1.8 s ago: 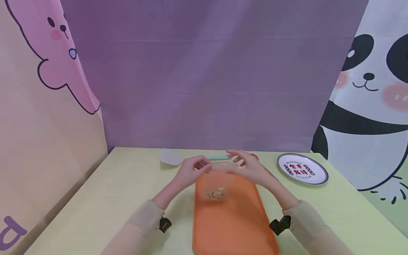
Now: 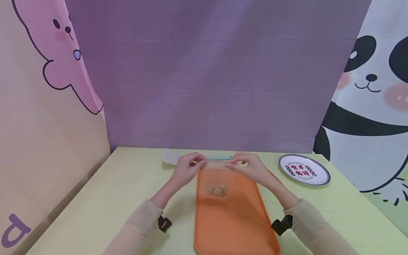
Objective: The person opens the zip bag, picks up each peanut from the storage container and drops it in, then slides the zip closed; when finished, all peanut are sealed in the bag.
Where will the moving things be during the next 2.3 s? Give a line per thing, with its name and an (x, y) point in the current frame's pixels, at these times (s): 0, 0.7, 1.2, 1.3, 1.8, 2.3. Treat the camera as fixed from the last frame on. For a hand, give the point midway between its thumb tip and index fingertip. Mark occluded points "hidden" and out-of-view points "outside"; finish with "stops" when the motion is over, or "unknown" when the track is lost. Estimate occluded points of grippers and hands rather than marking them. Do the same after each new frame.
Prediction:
clear zip bag with peanuts: (216, 180) (214, 179) (200, 180) (193, 180) (174, 197) (180, 194)
left hand: (216, 161) (212, 161) (196, 162) (190, 163) (172, 174) (179, 171)
right hand: (233, 165) (234, 165) (219, 164) (213, 165) (193, 178) (200, 174)

